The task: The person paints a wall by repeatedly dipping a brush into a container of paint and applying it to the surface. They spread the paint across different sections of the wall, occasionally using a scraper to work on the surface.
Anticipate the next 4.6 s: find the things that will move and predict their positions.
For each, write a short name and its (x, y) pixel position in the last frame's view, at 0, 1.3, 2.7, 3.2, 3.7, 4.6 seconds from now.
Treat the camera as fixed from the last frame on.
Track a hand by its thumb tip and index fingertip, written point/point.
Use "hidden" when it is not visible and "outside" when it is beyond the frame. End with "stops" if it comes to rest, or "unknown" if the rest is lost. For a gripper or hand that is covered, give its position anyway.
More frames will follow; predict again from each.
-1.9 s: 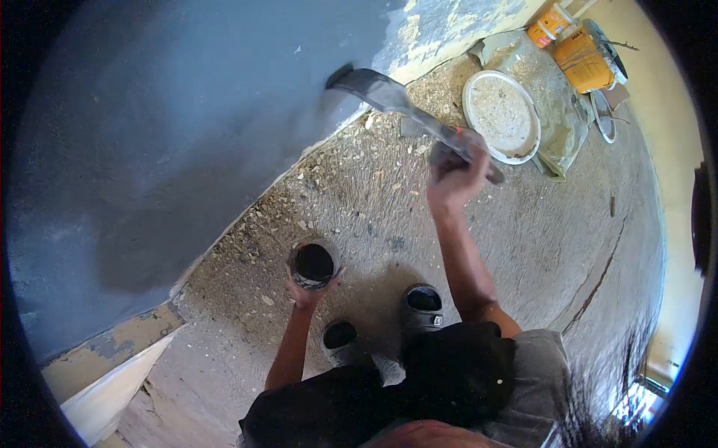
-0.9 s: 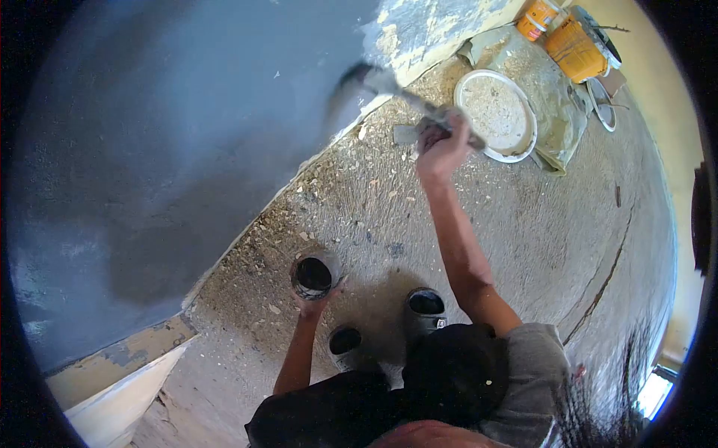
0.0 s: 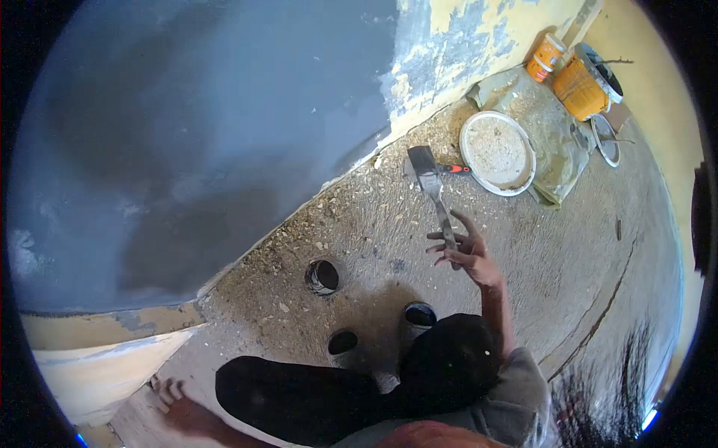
paintbrush: (433, 193) (416, 167) (429, 146) (442, 119) (440, 62) (411, 128)
small paint container: (322, 277) (321, 274) (348, 245) (345, 249) (350, 248) (357, 249)
left hand: (168, 403)/(157, 379) (344, 294)/(320, 260) (375, 260)/(355, 237) (371, 267)/(351, 241) (377, 265)/(352, 238) (381, 267)/(359, 241)
right hand: (449, 250)/(445, 224) (430, 185)/(436, 187) (447, 174)/(448, 179) (455, 162)/(454, 164) (450, 112)/(442, 117) (430, 153)/(435, 153)

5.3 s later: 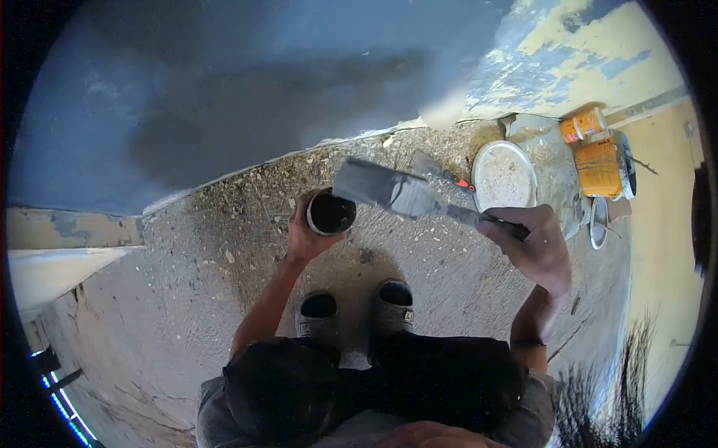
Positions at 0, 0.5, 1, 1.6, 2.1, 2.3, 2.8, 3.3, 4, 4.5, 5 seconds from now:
paintbrush: (424, 202) (427, 101) (436, 95) (422, 116) (434, 100) (320, 60) (306, 11) (264, 59) (235, 8) (263, 26) (298, 224)
small paint container: (330, 213) (335, 217) (333, 221) (340, 221) (340, 223) (338, 223) (329, 220) (333, 223) (333, 224) (311, 214) (276, 209)
left hand: (346, 229)/(323, 194) (344, 236)/(323, 200) (345, 240)/(324, 201) (349, 242)/(329, 203) (350, 242)/(328, 203) (347, 244)/(326, 202) (341, 243)/(317, 200) (342, 246)/(320, 204) (342, 247)/(320, 205) (326, 238)/(300, 197) (295, 221)/(259, 185)
right hand: (486, 223)/(492, 214) (455, 156)/(451, 176) (459, 174)/(449, 182) (474, 168)/(462, 185) (478, 186)/(469, 181) (400, 164)/(398, 149) (365, 150)/(372, 129) (338, 149)/(348, 116) (341, 94)/(358, 95) (355, 113)/(386, 151) (368, 260)/(392, 243)

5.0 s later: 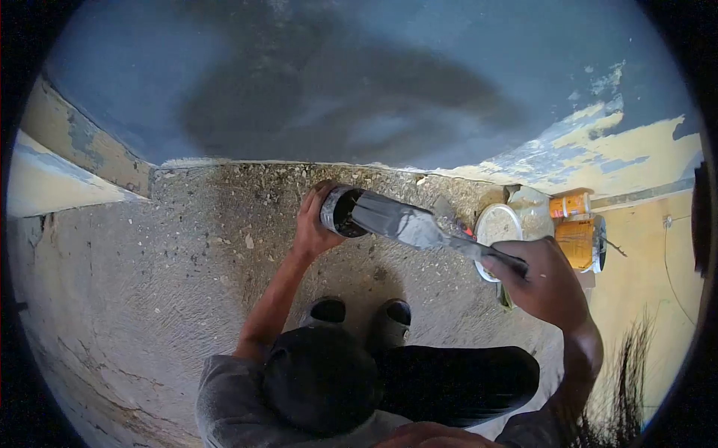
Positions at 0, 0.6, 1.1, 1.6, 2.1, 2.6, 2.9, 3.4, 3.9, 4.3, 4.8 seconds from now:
paintbrush: (426, 231) (404, 225) (435, 234) (491, 131) (470, 164) (547, 101) (489, 90) (478, 143) (627, 137) (565, 162) (620, 148)
small paint container: (343, 211) (348, 212) (340, 187) (338, 179) (329, 190) (332, 202) (334, 205) (363, 206) (363, 194) (408, 159) (517, 179)
left hand: (356, 227)/(336, 183) (347, 229)/(330, 187) (343, 209)/(320, 169) (352, 197)/(323, 164) (343, 208)/(314, 176) (345, 221)/(318, 190) (344, 224)/(318, 192) (373, 228)/(348, 188) (382, 221)/(362, 183) (420, 183)/(405, 141) (515, 224)/(522, 155)
right hand: (489, 264)/(496, 257) (452, 242)/(465, 246) (479, 262)/(479, 269) (541, 191)/(530, 203) (525, 214)/(514, 232) (578, 207)/(562, 210) (530, 159)/(522, 173) (514, 188)/(509, 201) (625, 217)/(627, 200) (584, 208)/(591, 199) (644, 203)/(647, 195)

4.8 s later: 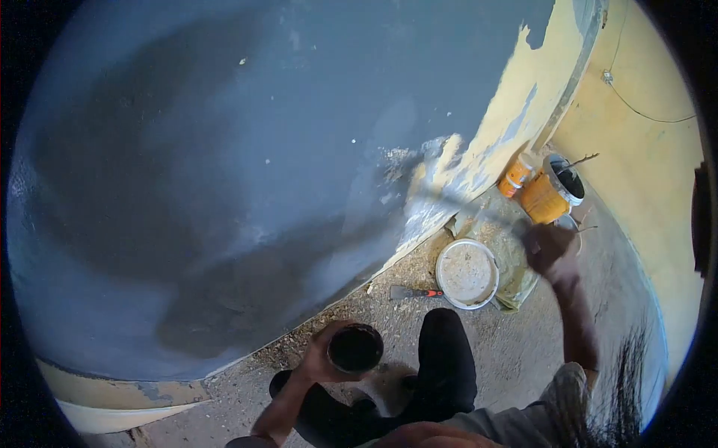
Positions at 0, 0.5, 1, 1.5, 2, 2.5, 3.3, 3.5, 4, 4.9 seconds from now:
paintbrush: (466, 204) (474, 184) (440, 196) (475, 123) (475, 165) (412, 255) (558, 154) (460, 269) (504, 305) (425, 394)
small paint container: (355, 349) (356, 352) (326, 375) (318, 392) (338, 362) (385, 346) (358, 354) (355, 358) (373, 362) (409, 385)
left hand: (365, 376)/(354, 326) (372, 373)/(354, 336) (347, 390)/(320, 356) (345, 408)/(312, 372) (354, 379)/(330, 351) (397, 367)/(385, 340) (379, 371)/(354, 344) (374, 374)/(353, 349) (382, 374)/(363, 348) (421, 395)/(416, 370)
right hand: (527, 229)/(525, 223) (525, 220)/(530, 210) (486, 227)/(493, 214) (518, 179)/(524, 166) (510, 246)/(515, 218) (472, 284)/(465, 260) (567, 228)/(571, 203) (495, 281)/(490, 258) (552, 335)/(555, 320) (442, 392)/(445, 389)

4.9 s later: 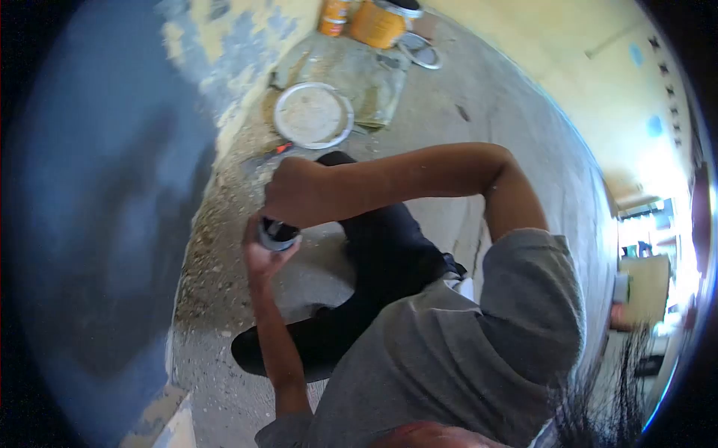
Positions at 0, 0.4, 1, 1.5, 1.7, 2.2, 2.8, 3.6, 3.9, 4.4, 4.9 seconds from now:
paintbrush: (276, 225) (273, 211) (267, 187) (266, 194) (268, 191) (202, 46) (236, 81) (227, 109) outside (210, 132) (95, 50)
small paint container: (277, 234) (268, 220) (241, 212) (228, 218) (221, 218) (194, 239) (194, 241) (198, 240) (202, 231) stops
left hand: (298, 238)/(272, 213) (290, 227)/(261, 200) (262, 220)/(230, 202) (243, 225)/(210, 211) (235, 226)/(203, 217) (212, 240)/(178, 243) (214, 242)/(178, 246) (217, 243)/(182, 245) (221, 235)/(185, 236) stops
right hand: (295, 212)/(297, 207) (299, 190)/(301, 183) (319, 179)/(309, 171) (321, 180)/(313, 172) (320, 180)/(313, 170) (248, 45)/(253, 36) (266, 79)/(261, 70) (261, 108)/(260, 100) outside (246, 126)/(243, 117) (171, 58)/(157, 40)

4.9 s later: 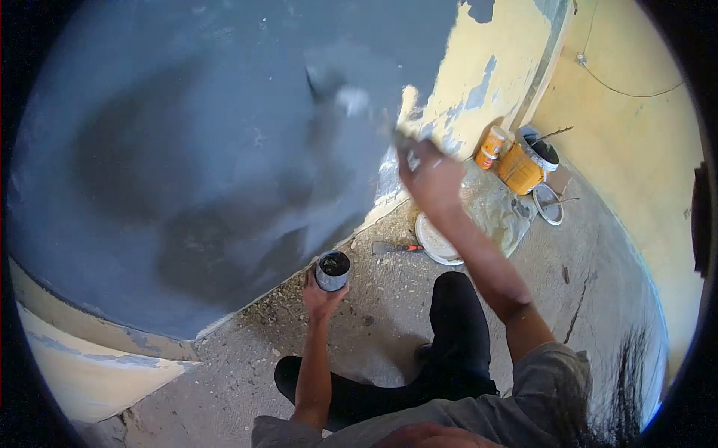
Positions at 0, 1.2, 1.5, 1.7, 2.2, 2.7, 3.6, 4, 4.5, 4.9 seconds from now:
paintbrush: (359, 105) (410, 120) (440, 94) (417, 185) (480, 52) (413, 178) (413, 156) (398, 220) (520, 69) (661, 123)
small paint container: (332, 271) (322, 272) (329, 275) (332, 279) (354, 277) (361, 293) (351, 295) (348, 295) (368, 241) hidden
left hand: (345, 283)/(318, 266) (337, 283)/(308, 266) (343, 288)/(317, 270) (346, 291)/(320, 274) (366, 291)/(341, 270) (382, 302)/(353, 285) (376, 306)/(350, 291) (373, 306)/(342, 288) (414, 258)/(364, 225) unknown
right hand: (405, 151)/(402, 135) (441, 141)/(443, 138) (460, 138)/(462, 134) (435, 199)/(438, 195) (493, 98)/(495, 98) (438, 196)/(441, 195) (437, 186)/(442, 185) (422, 231)/(422, 226) (529, 119)/(533, 106) (661, 106)/(655, 140)

